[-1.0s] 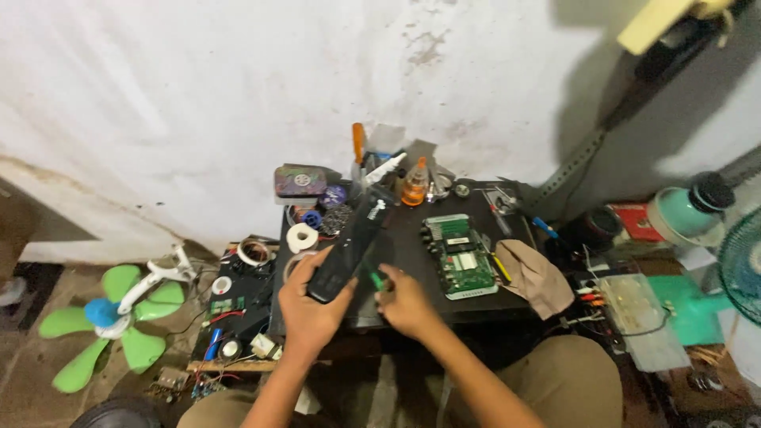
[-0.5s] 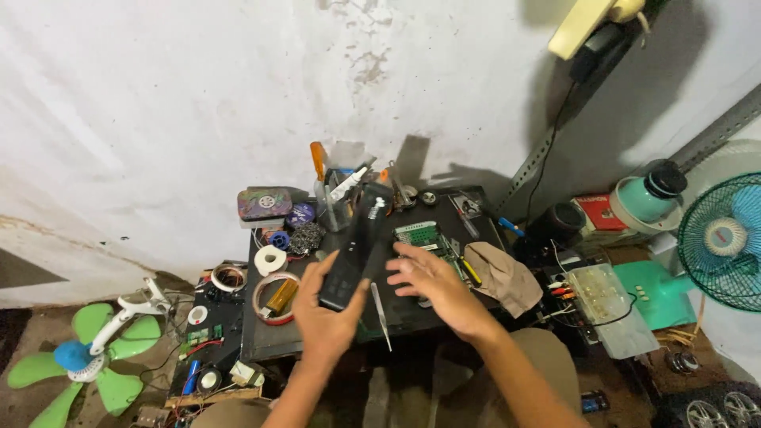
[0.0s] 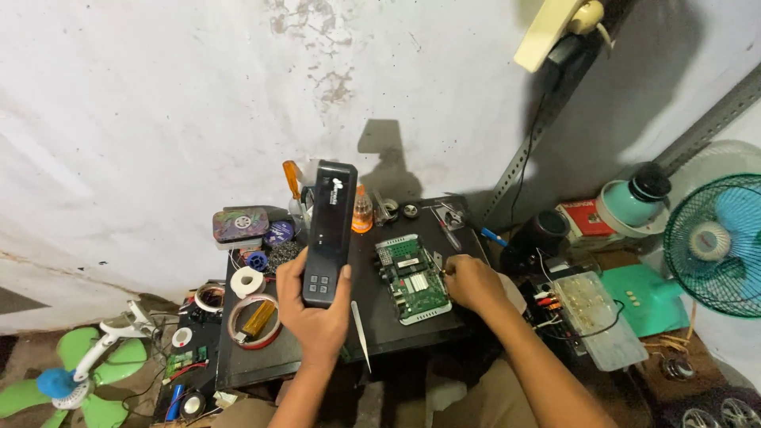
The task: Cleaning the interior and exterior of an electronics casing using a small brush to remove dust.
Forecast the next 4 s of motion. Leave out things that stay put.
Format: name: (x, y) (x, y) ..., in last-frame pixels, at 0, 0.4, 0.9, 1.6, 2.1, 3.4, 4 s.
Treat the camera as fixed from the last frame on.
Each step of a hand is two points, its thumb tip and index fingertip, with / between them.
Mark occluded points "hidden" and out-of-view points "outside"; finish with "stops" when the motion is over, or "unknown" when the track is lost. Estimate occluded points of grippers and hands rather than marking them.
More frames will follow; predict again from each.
black plastic electronics casing: (329, 234) (352, 244) (441, 255) (461, 284) (477, 257) (477, 236) (475, 240)
left hand: (346, 269)/(314, 250) (354, 278)/(331, 259) (440, 324)/(415, 289) (418, 296)/(427, 291) (388, 277)/(394, 262) (394, 281)/(385, 278) (390, 283)/(384, 280)
right hand: (451, 279)/(449, 277) (467, 282)/(473, 275) (451, 270)/(416, 284) (478, 271)/(456, 281) (517, 250)/(487, 250) (505, 232)/(482, 233) (495, 236)/(476, 239)

